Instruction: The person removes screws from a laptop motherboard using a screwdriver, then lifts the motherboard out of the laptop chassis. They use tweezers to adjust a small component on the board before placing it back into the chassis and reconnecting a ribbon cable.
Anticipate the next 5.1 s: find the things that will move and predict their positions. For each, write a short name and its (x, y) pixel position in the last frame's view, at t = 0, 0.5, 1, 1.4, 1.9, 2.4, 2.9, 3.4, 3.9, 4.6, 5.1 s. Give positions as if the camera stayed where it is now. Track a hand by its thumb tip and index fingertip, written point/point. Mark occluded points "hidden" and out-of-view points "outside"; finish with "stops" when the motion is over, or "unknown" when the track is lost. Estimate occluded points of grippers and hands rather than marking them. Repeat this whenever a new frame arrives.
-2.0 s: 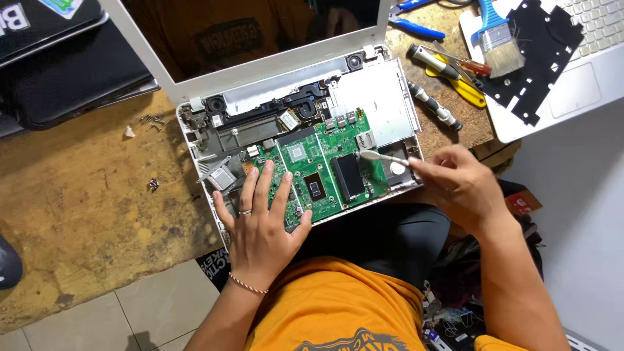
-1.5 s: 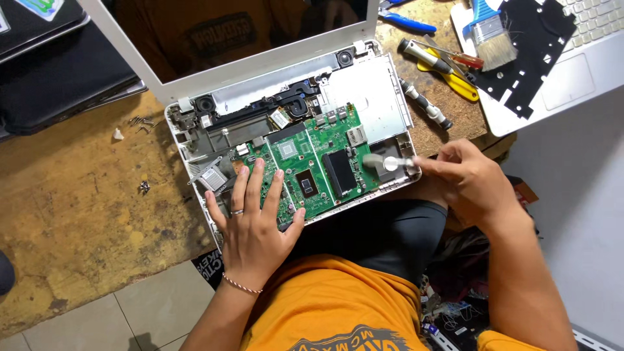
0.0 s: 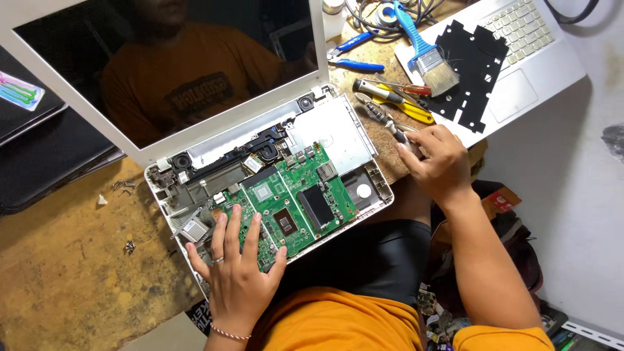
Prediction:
red-handled screwdriver: (406, 88) (406, 88) (407, 69) (409, 52) (412, 28) (347, 132) (267, 214) (116, 276) (126, 265) (338, 211) (393, 46)
metal tweezers: hidden hidden hidden hidden (429, 15) (365, 95) (355, 105) (357, 153) (361, 168) (362, 223) (356, 217)
left hand: (284, 251)/(259, 218) (286, 252)/(256, 221) (285, 255)/(255, 223) (291, 253)/(256, 221) (291, 255)/(255, 223) (278, 247)/(252, 213) (274, 239)/(277, 251) (111, 288)/(134, 278) (128, 282)/(138, 265) (352, 223)/(349, 212) (351, 251)/(346, 222)
right hand: (402, 145)/(407, 136) (391, 148)/(396, 135) (390, 77)/(393, 71) (386, 60)/(390, 59) (455, 6)/(452, 6) (384, 95)/(393, 83) (399, 115)/(393, 113) (394, 148)/(376, 142) (391, 170)/(384, 170) (347, 222)/(348, 208) (397, 54)/(408, 65)

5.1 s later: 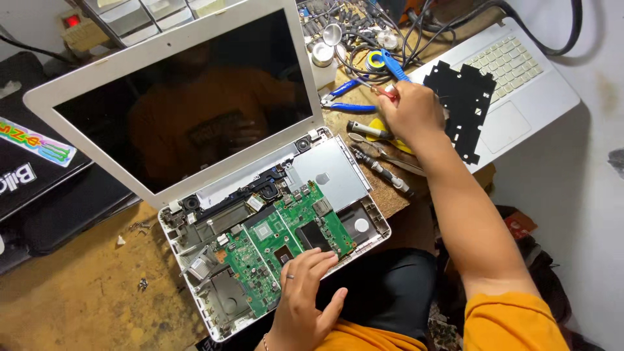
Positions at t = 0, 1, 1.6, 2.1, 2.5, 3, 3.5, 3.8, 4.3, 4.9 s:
red-handled screwdriver: (378, 91) (364, 90) stops
metal tweezers: (346, 255) (342, 243) (320, 267) (305, 280) (301, 282) (301, 281) (297, 284) (294, 282) (307, 279) (297, 281)
left hand: (344, 289)/(337, 261) (295, 293)/(286, 273) (281, 299)/(259, 274) stops
right hand: (383, 97)/(394, 105) (334, 247)/(339, 240) (302, 272)/(308, 267) (282, 279)/(290, 281) (280, 281)/(286, 283) (280, 276)/(288, 280) (275, 279)/(281, 284) (276, 279)/(281, 285) (287, 274)/(297, 278) (278, 276)/(285, 282)

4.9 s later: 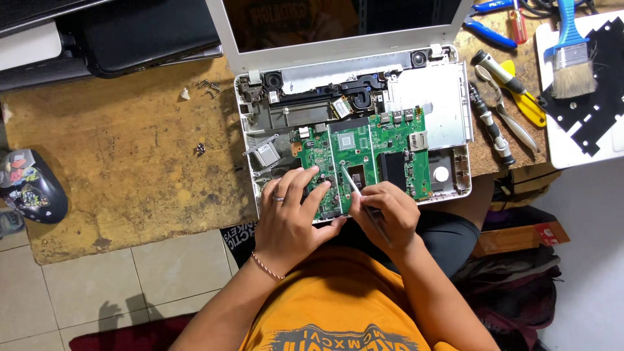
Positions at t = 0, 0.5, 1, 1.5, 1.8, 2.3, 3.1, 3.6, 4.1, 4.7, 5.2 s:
metal tweezers: (367, 205) (394, 198) (529, 127) (488, 125) (485, 128) hidden hidden (487, 126) stops
black and silver precision screwdriver: (491, 126) (491, 126) (491, 126) (491, 126) (491, 126) (498, 110) (500, 87) (495, 90) (499, 105) (462, 160) (449, 204)
small silver heatsink plate: (266, 154) (266, 154) (266, 154) (266, 154) (266, 154) (266, 154) (266, 154) (266, 154) (266, 154) (260, 155) (308, 183)
left hand: (342, 215)/(326, 183) (344, 216)/(329, 180) (345, 216)/(335, 185) (344, 217)/(336, 185) (344, 218)/(335, 186) (343, 219)/(335, 186) (343, 218)/(334, 187) (343, 219)/(333, 186) (346, 219)/(332, 187) (264, 172)/(250, 148) (318, 201)/(298, 173)
right hand: (355, 193)/(360, 201) (384, 203)/(385, 201) (532, 138)/(525, 151) (481, 133)/(488, 117) (480, 132)/(489, 123) (472, 108)/(483, 88) (486, 91)/(490, 87) (474, 94)/(485, 87) (481, 102)/(474, 100) (461, 169)/(460, 137) (409, 203)/(420, 182)

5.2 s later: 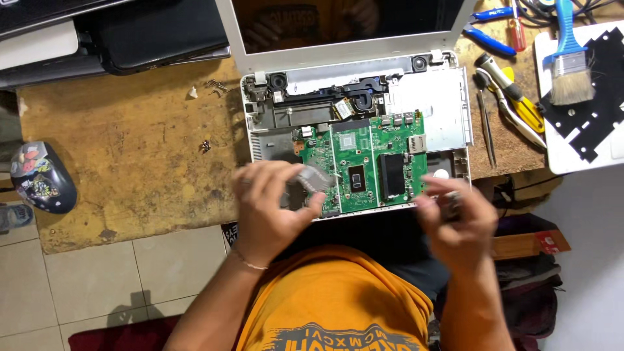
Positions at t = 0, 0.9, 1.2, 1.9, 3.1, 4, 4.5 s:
black and silver precision screwdriver: (449, 201) (386, 184) (382, 179) (378, 177) (402, 181) (424, 182) (436, 178)
small silver heatsink plate: (312, 179) (363, 183) stops
left hand: (322, 198)/(303, 170) (354, 213)/(343, 181) (347, 206)/(340, 175) (344, 204)/(343, 175) (349, 203)/(346, 171) (236, 175)/(235, 161) (235, 169)/(237, 169)
right hand: (411, 202)/(422, 182) (373, 193)/(370, 173) (372, 191)/(368, 169) (366, 192)/(364, 166) (382, 191)/(385, 175) (427, 199)/(439, 167) (444, 193)/(470, 191)

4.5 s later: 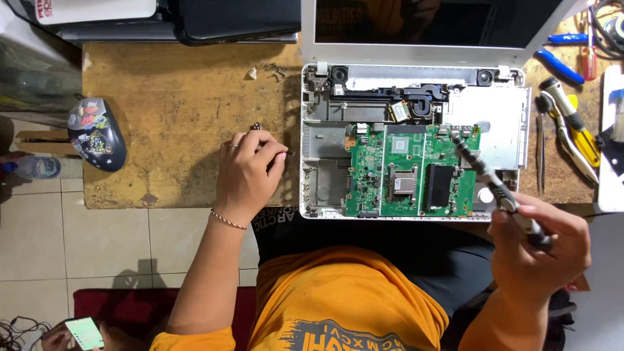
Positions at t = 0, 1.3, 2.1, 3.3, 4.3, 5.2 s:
black and silver precision screwdriver: (500, 192) (461, 260) (464, 260) (489, 185) (474, 178) (462, 170)
tiny screw: hidden (400, 243) (401, 242) (437, 166) (430, 164) (429, 164)
left hand: (281, 152)/(283, 153) (396, 247)/(394, 241) (398, 249)/(396, 240) (415, 214)/(422, 188) (414, 214)/(421, 189) (407, 218)/(420, 185)
right hand: (497, 209)/(529, 211) (480, 270)/(508, 270) (482, 269)/(509, 270) (484, 186)/(508, 191) (463, 187)/(483, 184) (453, 181)/(477, 159)

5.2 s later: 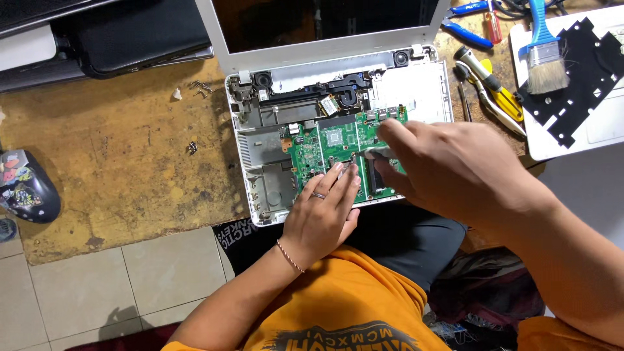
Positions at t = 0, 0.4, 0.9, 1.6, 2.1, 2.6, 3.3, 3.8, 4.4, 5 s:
black and silver precision screwdriver: (384, 154) (384, 153) (386, 152) (382, 155) (383, 152) (383, 150) (378, 152) (378, 155) (420, 154) (430, 171)
left hand: (357, 208)/(359, 175) (357, 206)/(358, 171) (356, 206)/(358, 176) (356, 206)/(359, 176) (356, 205)/(359, 173) (355, 205)/(358, 176) (356, 205)/(359, 172) (356, 205)/(358, 175) (360, 213)/(359, 182) (203, 174)/(201, 166)
right hand: (378, 166)/(394, 142) (372, 156)/(419, 159) (378, 155)/(414, 143) (371, 157)/(410, 147) (372, 154)/(403, 140) (373, 153)/(407, 141) (379, 155)/(405, 144) (374, 161)/(400, 154) (418, 166)/(436, 155) (445, 178)/(455, 181)

